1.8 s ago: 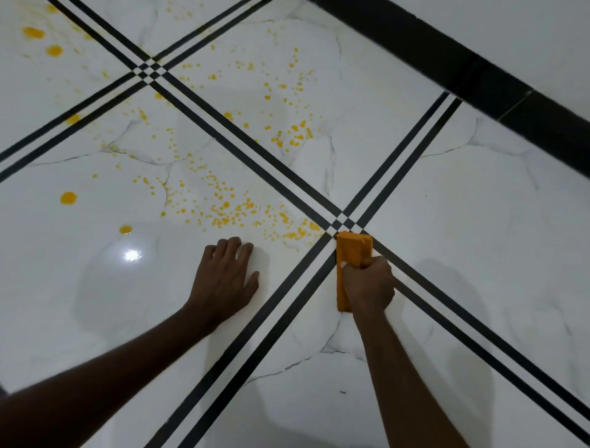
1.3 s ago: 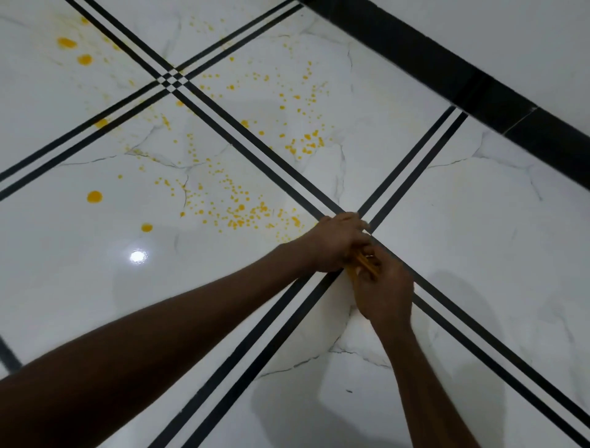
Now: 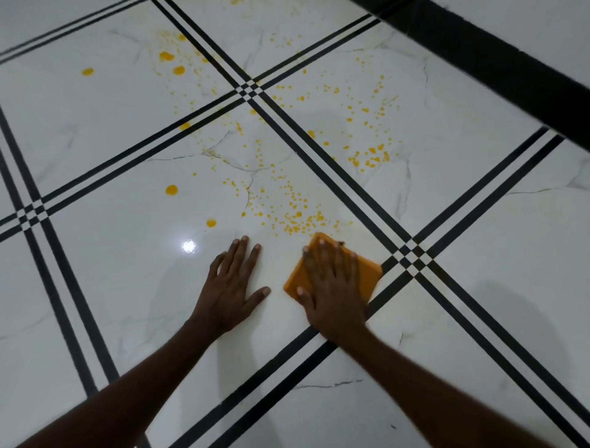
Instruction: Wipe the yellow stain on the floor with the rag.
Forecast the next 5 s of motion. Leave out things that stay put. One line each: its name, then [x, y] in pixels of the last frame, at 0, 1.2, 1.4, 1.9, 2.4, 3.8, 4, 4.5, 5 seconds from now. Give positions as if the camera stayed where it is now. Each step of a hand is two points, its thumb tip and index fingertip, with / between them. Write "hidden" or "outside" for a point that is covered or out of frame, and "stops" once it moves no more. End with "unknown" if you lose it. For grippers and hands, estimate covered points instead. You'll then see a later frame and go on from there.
orange rag: [333, 276] [289, 248] [220, 314] [210, 259] [162, 215] [171, 233] [214, 184] [259, 196] [250, 136]
left hand: [265, 285]/[254, 246] [165, 277]/[129, 254] [137, 278]/[113, 253] [97, 260]/[56, 249] [94, 254]/[54, 243] [95, 256]/[56, 244] [97, 256]/[59, 244] [186, 196]/[164, 176] [189, 195]/[165, 174]
right hand: [300, 287]/[310, 247] [259, 245]/[283, 216] [193, 340]/[190, 293] [178, 266]/[199, 230] [140, 229]/[147, 194] [143, 245]/[156, 210] [196, 201]/[197, 173] [241, 212]/[242, 182] [232, 144]/[238, 123]

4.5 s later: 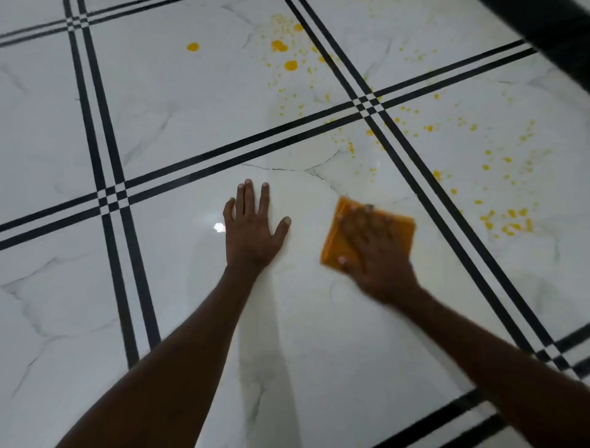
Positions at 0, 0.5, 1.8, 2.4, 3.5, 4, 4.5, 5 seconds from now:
orange rag: [369, 240] [368, 164] [328, 134] [373, 197] [373, 255] [482, 214] [431, 249] [492, 216]
left hand: [283, 218]/[261, 188] [286, 218]/[263, 186] [285, 219]/[261, 184] [285, 219]/[262, 186] [330, 245]/[299, 200] [327, 248]/[301, 206] [330, 249]/[305, 205] [377, 265]/[366, 211]
right hand: [342, 253]/[349, 217] [346, 169]/[354, 144] [305, 138]/[314, 117] [343, 200]/[362, 171] [402, 245]/[413, 221] [467, 201]/[475, 193] [408, 261]/[412, 225] [465, 214]/[488, 192]

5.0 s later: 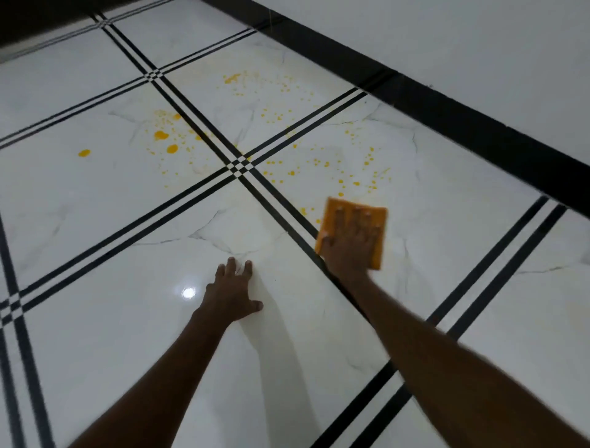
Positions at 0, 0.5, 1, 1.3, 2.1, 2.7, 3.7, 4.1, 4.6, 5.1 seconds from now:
orange rag: [351, 233] [394, 257] [388, 210] [273, 214] [312, 163] [345, 160] [372, 160] [366, 159] [360, 137] [325, 147]
left hand: [262, 304]/[246, 258] [253, 307]/[248, 253] [251, 287]/[249, 251] [231, 245]/[214, 215] [241, 220]/[226, 191] [242, 217]/[222, 186] [292, 201]/[280, 168] [293, 202]/[280, 168] [293, 204]/[279, 167] [291, 197]/[279, 166]
right hand: [329, 237]/[345, 214] [366, 260]/[384, 232] [364, 208]/[382, 191] [258, 225]/[256, 203] [295, 170]/[302, 154] [329, 162]/[338, 146] [357, 161]/[370, 149] [348, 161]/[361, 147] [344, 140]/[355, 128] [313, 155]/[318, 138]

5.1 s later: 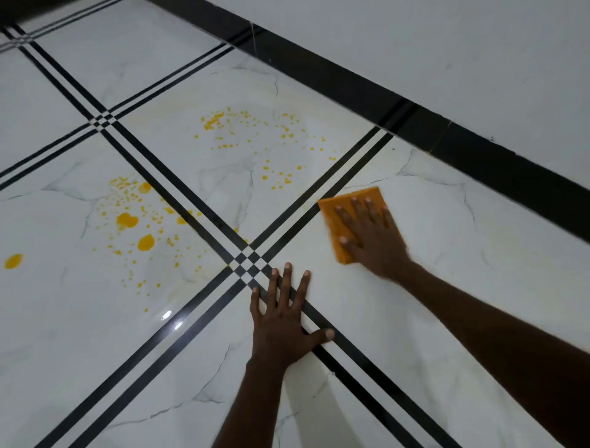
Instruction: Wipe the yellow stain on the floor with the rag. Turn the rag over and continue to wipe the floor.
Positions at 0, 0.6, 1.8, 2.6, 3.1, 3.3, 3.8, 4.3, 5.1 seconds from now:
orange rag: [359, 224] [379, 226] [342, 235] [245, 271] [230, 288] [204, 288] [21, 371] outside outside
left hand: [336, 327]/[305, 268] [335, 326]/[305, 268] [234, 367]/[176, 316] [221, 373]/[173, 320] [114, 402]/[113, 355] [119, 405]/[123, 367] outside outside unknown
right hand: [344, 238]/[345, 209] [360, 238]/[362, 211] [323, 250]/[328, 222] [223, 293]/[225, 259] [249, 273]/[259, 271] [198, 270]/[212, 262] outside [15, 290]/[24, 331] unknown

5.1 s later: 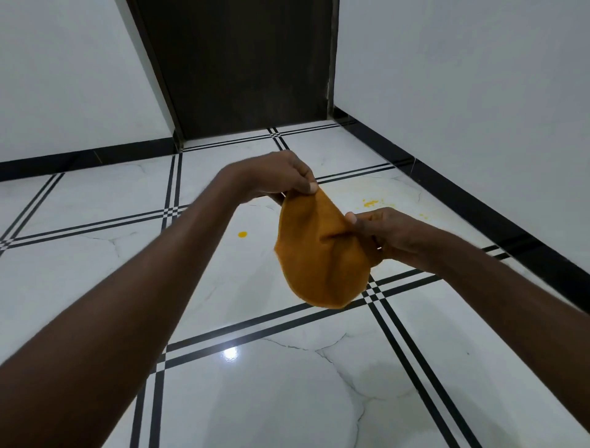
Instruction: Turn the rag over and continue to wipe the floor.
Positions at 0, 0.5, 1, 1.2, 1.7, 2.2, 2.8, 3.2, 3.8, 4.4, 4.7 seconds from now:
orange rag: [323, 251] [351, 249] [351, 258] [349, 262] [336, 230] [276, 249] [267, 281] [270, 282] [246, 275] [270, 218] [263, 242]
left hand: [315, 186]/[317, 194] [307, 234]/[314, 279] [329, 231]/[320, 230] [329, 235]/[310, 219] [311, 209]/[307, 204] [253, 229]/[252, 226] [231, 264]/[228, 255] [222, 261]/[209, 248] [219, 258]/[210, 246] [218, 257]/[209, 245] [213, 256]/[209, 245]
right hand: [342, 219]/[335, 236] [361, 211]/[356, 214] [379, 237]/[379, 237] [372, 239]/[376, 227] [366, 212]/[367, 206] [306, 228]/[305, 226] [268, 271]/[273, 260] [259, 282]/[268, 259] [239, 279]/[240, 256] [259, 217]/[270, 207] [254, 247]/[252, 230]

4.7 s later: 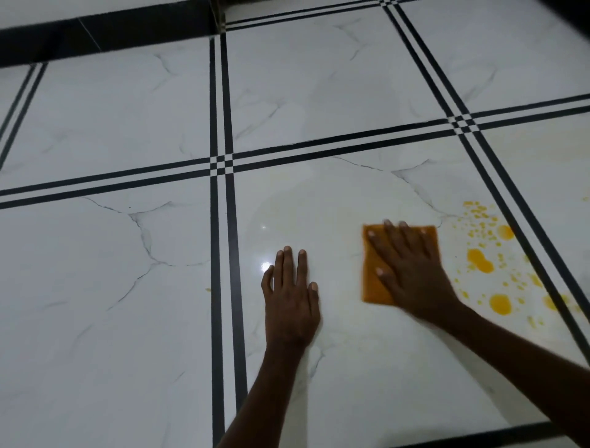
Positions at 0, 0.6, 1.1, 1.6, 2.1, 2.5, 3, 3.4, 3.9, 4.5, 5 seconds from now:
orange rag: [402, 264] [420, 306] [408, 316] [578, 357] [532, 344] [503, 344] [457, 300] [486, 318] [514, 273] [468, 286] [554, 353]
left hand: [310, 283]/[299, 254] [314, 283]/[299, 254] [314, 287]/[298, 257] [403, 313]/[385, 271] [405, 312]/[388, 271] [406, 311]/[388, 271] [393, 264]/[361, 229] stops
right hand: [383, 270]/[379, 233] [399, 311]/[402, 267] [386, 319]/[397, 276] [549, 338]/[586, 317] [508, 331]/[535, 296] [473, 332]/[504, 297] [433, 297]/[442, 257] [459, 306]/[492, 279] [493, 255]/[530, 242] [448, 282]/[480, 252] [525, 333]/[580, 322]

